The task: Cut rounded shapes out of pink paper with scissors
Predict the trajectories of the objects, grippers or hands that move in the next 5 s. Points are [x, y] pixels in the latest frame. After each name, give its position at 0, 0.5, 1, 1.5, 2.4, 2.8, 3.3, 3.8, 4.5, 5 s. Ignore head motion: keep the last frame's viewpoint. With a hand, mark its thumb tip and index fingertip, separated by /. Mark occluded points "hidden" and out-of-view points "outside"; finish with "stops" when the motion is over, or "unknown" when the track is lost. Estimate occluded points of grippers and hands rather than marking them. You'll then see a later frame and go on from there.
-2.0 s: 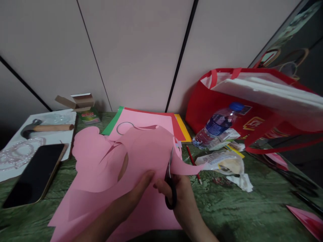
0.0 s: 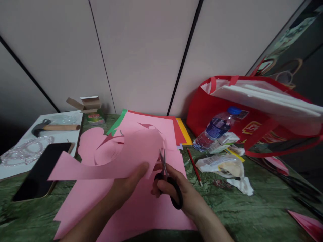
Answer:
black-handled scissors: [166, 179] [166, 179] [170, 177] [171, 178] [172, 178] [171, 178] [171, 178] [171, 178] [172, 177] [173, 177]
pink paper sheet with cutouts: [137, 155] [140, 160] [143, 163] [143, 163] [144, 160] [144, 159] [144, 158] [144, 156] stops
left hand: [145, 161]/[148, 164] [150, 164]/[150, 180] [152, 169]/[157, 180] [152, 170]/[154, 175] unknown
right hand: [156, 181]/[155, 173] [159, 182]/[159, 180] [160, 178]/[156, 172] [159, 186]/[155, 167] [156, 184]/[159, 172] [156, 182]/[163, 178] [156, 180]/[162, 178] [155, 182]/[162, 177] [155, 181]/[163, 176] [156, 180]/[163, 174]

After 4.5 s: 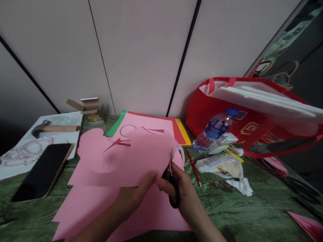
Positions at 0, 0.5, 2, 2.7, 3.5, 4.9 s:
left hand: [152, 170]/[153, 174] [153, 171]/[156, 179] [148, 167]/[152, 168] [150, 168]/[151, 177] [153, 171]/[155, 168] [152, 166]/[155, 172]
right hand: [154, 181]/[162, 176] [155, 180]/[162, 174] [156, 180]/[162, 177] [152, 181]/[159, 180] [156, 177]/[160, 176] [156, 174]/[159, 175]

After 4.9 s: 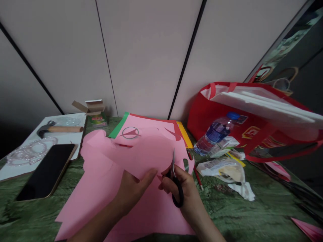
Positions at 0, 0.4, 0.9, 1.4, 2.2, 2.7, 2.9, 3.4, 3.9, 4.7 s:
black-handled scissors: [174, 177] [174, 178] [174, 177] [174, 178] [167, 182] stops
left hand: [155, 168]/[158, 173] [155, 167]/[157, 175] [153, 165]/[152, 170] [152, 165]/[148, 169] [152, 166]/[153, 171] [156, 168]/[158, 177] [154, 168]/[156, 165] [153, 168]/[154, 160] [153, 167]/[154, 167] [154, 167]/[156, 171]
right hand: [159, 175]/[162, 176] [160, 176]/[162, 177] [160, 178]/[163, 177] [161, 178]/[163, 179] [153, 184]/[158, 187] [154, 182]/[160, 182] [154, 184]/[161, 184] [153, 187]/[163, 186] [154, 185]/[159, 186] [157, 186]/[158, 184]

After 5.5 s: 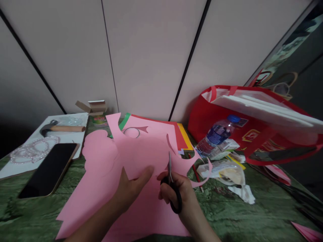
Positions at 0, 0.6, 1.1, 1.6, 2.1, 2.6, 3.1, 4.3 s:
pink paper sheet with cutouts: [146, 155] [140, 158] [145, 160] [145, 159] [144, 157] [144, 156] [145, 155] [145, 151]
left hand: [150, 165]/[149, 164] [153, 167]/[151, 176] [155, 171]/[150, 167] [156, 171]/[156, 172] [154, 170]/[153, 166] [154, 169]/[152, 176] [154, 169]/[155, 179] [150, 164]/[152, 166]
right hand: [160, 185]/[158, 181] [154, 190]/[154, 185] [155, 191]/[161, 180] [156, 189]/[163, 181] stops

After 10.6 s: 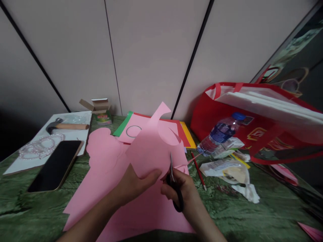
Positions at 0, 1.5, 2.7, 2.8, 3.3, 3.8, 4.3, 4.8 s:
left hand: [160, 167]/[160, 160] [162, 171]/[157, 168] [162, 171]/[158, 165] [161, 171]/[158, 162] [159, 169]/[157, 163] [158, 168]/[157, 163] [154, 160]/[150, 170] [159, 164]/[153, 179]

